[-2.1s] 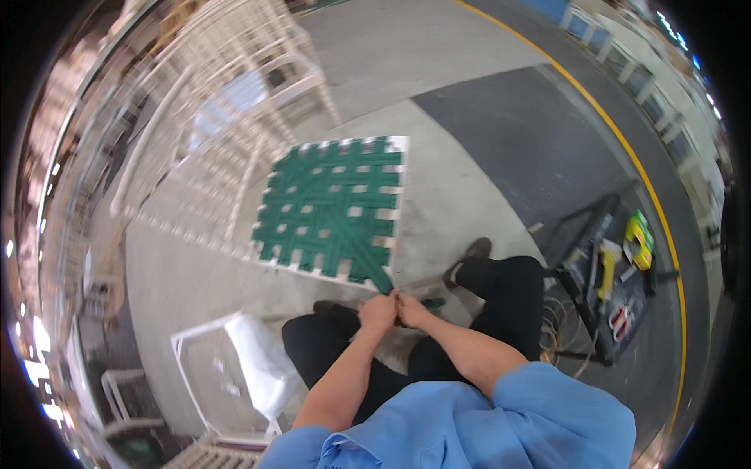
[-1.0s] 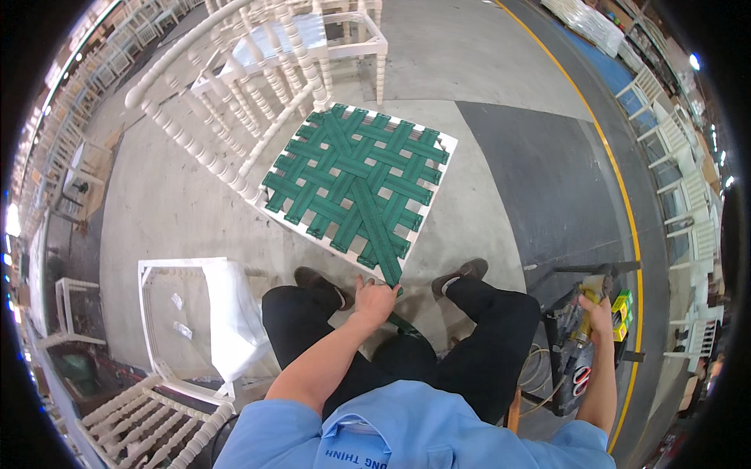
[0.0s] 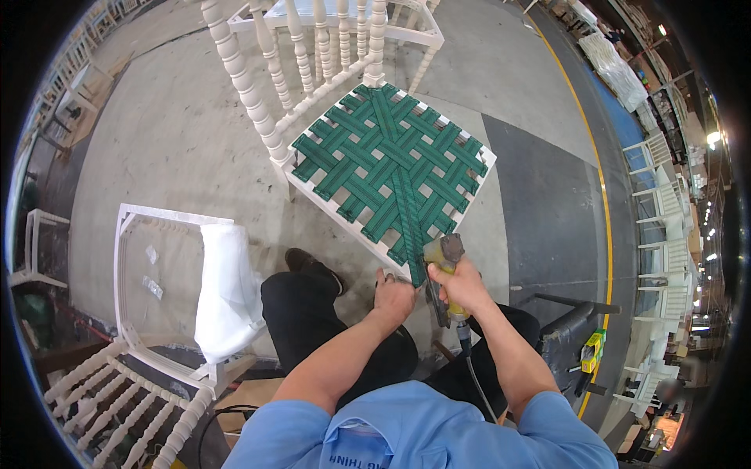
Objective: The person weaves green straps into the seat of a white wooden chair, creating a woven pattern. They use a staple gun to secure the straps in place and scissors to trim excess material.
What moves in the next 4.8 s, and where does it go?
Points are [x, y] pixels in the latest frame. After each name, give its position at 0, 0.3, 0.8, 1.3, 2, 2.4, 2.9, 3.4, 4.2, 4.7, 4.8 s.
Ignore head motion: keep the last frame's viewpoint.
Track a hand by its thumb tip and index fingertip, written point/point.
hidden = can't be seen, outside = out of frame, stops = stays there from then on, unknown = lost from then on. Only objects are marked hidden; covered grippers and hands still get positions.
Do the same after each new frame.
green webbing strap: [417, 277] [416, 276] [416, 273] [393, 270] [394, 273] [394, 273] [398, 290] [400, 297] [390, 286] [398, 275] [399, 276]
yellow pneumatic staple gun: [446, 274] [442, 275] [462, 279] [454, 278] [437, 272] [450, 275] [575, 344] [557, 353] [574, 350] stops
red-handled scissors: [554, 397] [554, 397] [554, 397] [554, 397] [554, 397] [554, 397] [554, 397] [554, 397] [574, 361] [445, 261] [444, 262]
left hand: [418, 291]/[405, 290] [419, 290]/[407, 290] [421, 287]/[410, 296] [409, 221]/[416, 231] [410, 220]/[417, 230] [410, 219]/[417, 229] [408, 255]/[399, 246] [407, 252]/[398, 242] [396, 234]/[402, 240] [411, 230]/[418, 238] [413, 233]/[420, 240]
right hand: [428, 267]/[436, 266] [422, 268]/[430, 265] [449, 271]/[450, 273] [438, 271]/[442, 270] [423, 268]/[431, 266] [435, 271]/[440, 270] [578, 328]/[575, 328] [566, 356]/[560, 361] [570, 358]/[578, 344] [448, 275]/[448, 251] [444, 271]/[442, 250]

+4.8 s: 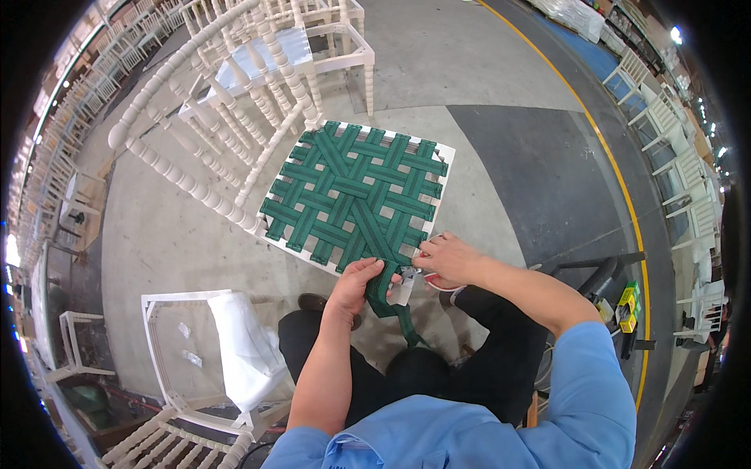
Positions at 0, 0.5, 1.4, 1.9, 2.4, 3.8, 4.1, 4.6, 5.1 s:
white wooden chair with green woven seat: [329, 188] [329, 188] [329, 188] [336, 185] [391, 167] [413, 203] stops
green webbing strap: [380, 304] [417, 325] [408, 310] [387, 322] [373, 319] [445, 288] [454, 335] [396, 284] [419, 298]
red-handled scissors: [427, 276] [516, 283] [600, 372] stops
left hand: [381, 260]/[392, 263] [420, 318]/[426, 322] [386, 295]/[402, 290] [362, 309]/[374, 303] [354, 302]/[364, 293] [446, 255]/[463, 246] [426, 399]/[440, 389] [374, 257]/[382, 250] [394, 259]/[397, 250]
right hand: [430, 284]/[421, 265] [502, 292]/[517, 271] [490, 207]/[485, 210] [438, 191]/[433, 194] [417, 261]/[410, 267] [462, 332]/[456, 298] [518, 306]/[491, 271] [449, 357]/[449, 331] [444, 341]/[439, 342]

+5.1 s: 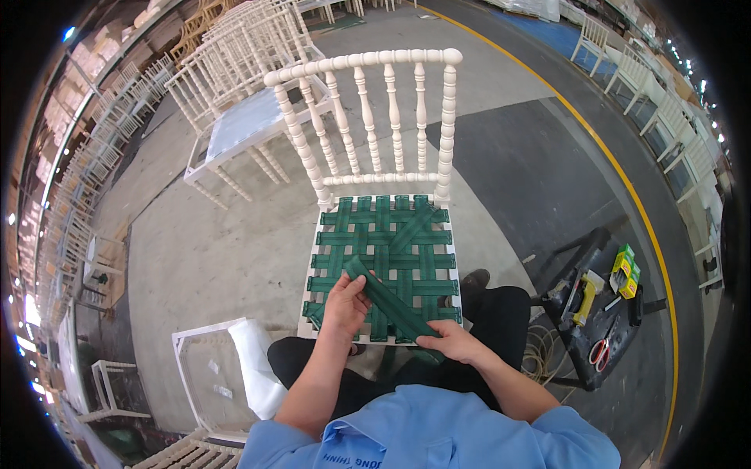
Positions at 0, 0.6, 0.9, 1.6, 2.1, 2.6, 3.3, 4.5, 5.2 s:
green webbing strap: [390, 305] [413, 295] [431, 309] [377, 270] [393, 281] [383, 279] [380, 267] [349, 258] [376, 271]
left hand: [361, 276]/[363, 269] [387, 270]/[378, 267] [388, 270]/[381, 266] [371, 261]/[369, 270] [334, 212]/[338, 222] [348, 260]/[349, 249] [325, 274]/[316, 285] [342, 257]/[344, 256] [378, 273]/[381, 267]
right hand: [416, 338]/[415, 340] [437, 293]/[442, 279] [392, 266]/[382, 284] [395, 247]/[378, 261] [412, 261]/[410, 245] [379, 235]/[375, 226] [404, 297]/[415, 267] [349, 253]/[345, 246] [363, 259]/[361, 258]

